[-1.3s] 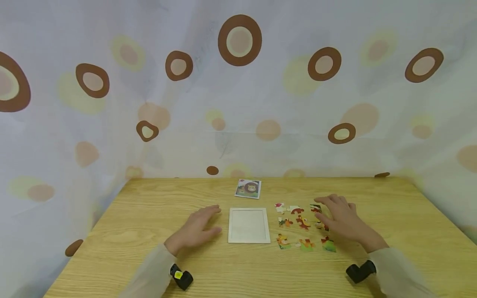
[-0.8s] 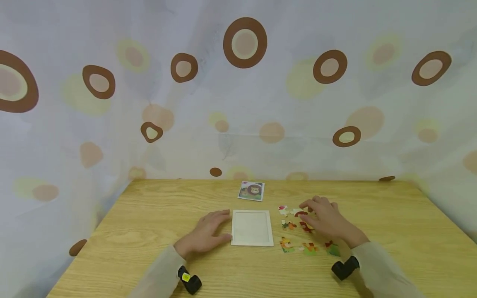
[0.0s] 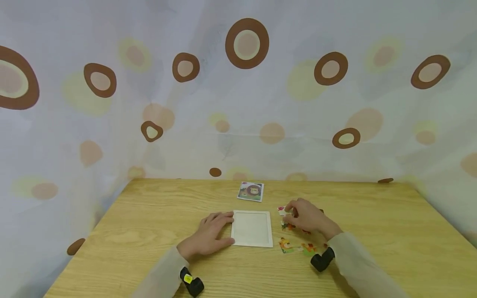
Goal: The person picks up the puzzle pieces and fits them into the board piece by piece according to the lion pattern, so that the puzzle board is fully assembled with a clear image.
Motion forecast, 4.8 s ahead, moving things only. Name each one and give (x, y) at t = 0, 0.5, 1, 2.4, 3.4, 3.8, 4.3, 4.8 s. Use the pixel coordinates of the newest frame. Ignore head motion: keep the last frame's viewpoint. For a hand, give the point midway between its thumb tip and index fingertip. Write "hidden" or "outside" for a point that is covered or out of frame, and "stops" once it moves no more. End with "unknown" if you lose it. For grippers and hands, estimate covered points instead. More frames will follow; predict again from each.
white corner puzzle piece with pink mark: (282, 211) (283, 210) (283, 208) (248, 217) (239, 217) stops
right hand: (287, 213) (286, 211) (285, 207) (252, 211) (247, 210) (249, 209) (264, 208) (282, 204)

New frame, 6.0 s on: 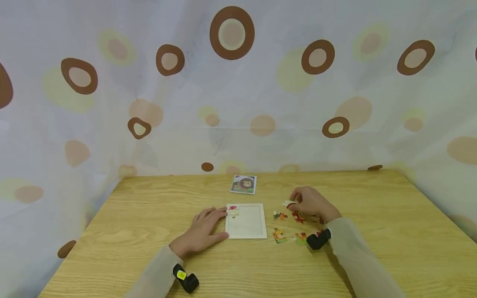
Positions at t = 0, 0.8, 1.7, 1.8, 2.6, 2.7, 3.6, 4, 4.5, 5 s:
white edge puzzle piece with brown mane top: (291, 204) (276, 199) (243, 209) stops
right hand: (293, 202) (281, 198) (249, 203) (249, 203) (250, 202) (250, 202) (264, 195) (277, 194) (300, 192) (310, 199)

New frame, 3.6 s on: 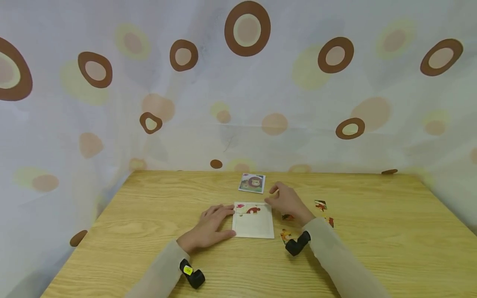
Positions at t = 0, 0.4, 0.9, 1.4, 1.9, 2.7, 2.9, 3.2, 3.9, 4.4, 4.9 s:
corner puzzle piece with dark green leaves: (320, 204) (320, 204) (321, 204) (321, 204) (322, 202) (292, 202) (282, 204) (272, 206) (261, 208) stops
right hand: (273, 195) (287, 194) (310, 194) (320, 201) (323, 202) (295, 198) (287, 200) (276, 201) (266, 204) (265, 206) (274, 199)

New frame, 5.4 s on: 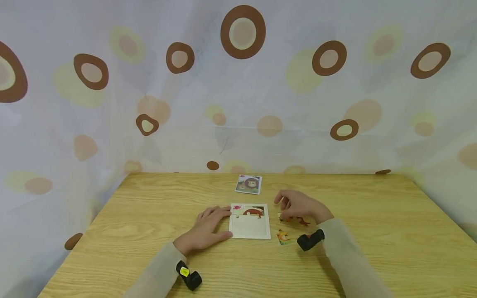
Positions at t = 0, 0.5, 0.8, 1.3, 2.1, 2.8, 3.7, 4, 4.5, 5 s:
green and orange edge puzzle piece: (283, 217) (284, 216) (284, 213) (264, 209) (238, 216) stops
right hand: (281, 207) (289, 215) (289, 212) (266, 206) (241, 214) (242, 214) (245, 216) (260, 214) (289, 209) (303, 217)

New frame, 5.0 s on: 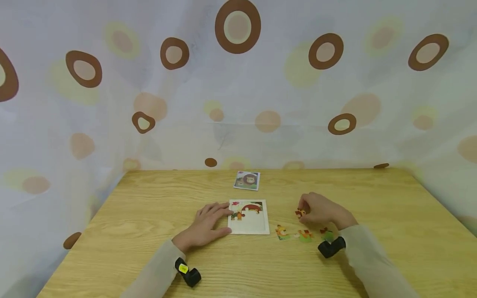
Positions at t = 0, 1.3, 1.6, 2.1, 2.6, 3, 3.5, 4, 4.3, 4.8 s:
center puzzle piece with lion mane and eye: (301, 214) (265, 205) (258, 206) (248, 211) (246, 213) stops
right hand: (301, 212) (262, 205) (258, 205) (249, 208) (247, 209) (249, 211) stops

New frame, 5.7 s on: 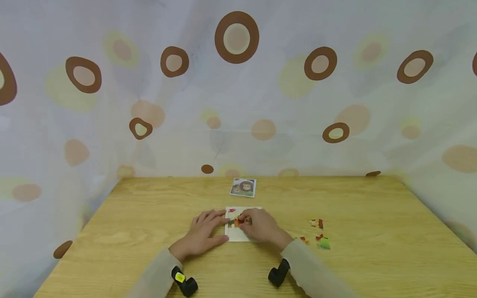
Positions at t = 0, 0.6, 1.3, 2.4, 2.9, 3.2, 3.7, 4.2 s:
edge puzzle piece with lion cheek and mane: (317, 223) (317, 223) (317, 222) (295, 215) (269, 219) (258, 220) (254, 221) (253, 221)
right hand: (245, 220) (270, 214) (315, 217) (298, 212) (273, 214) (263, 215) (258, 215) (259, 215)

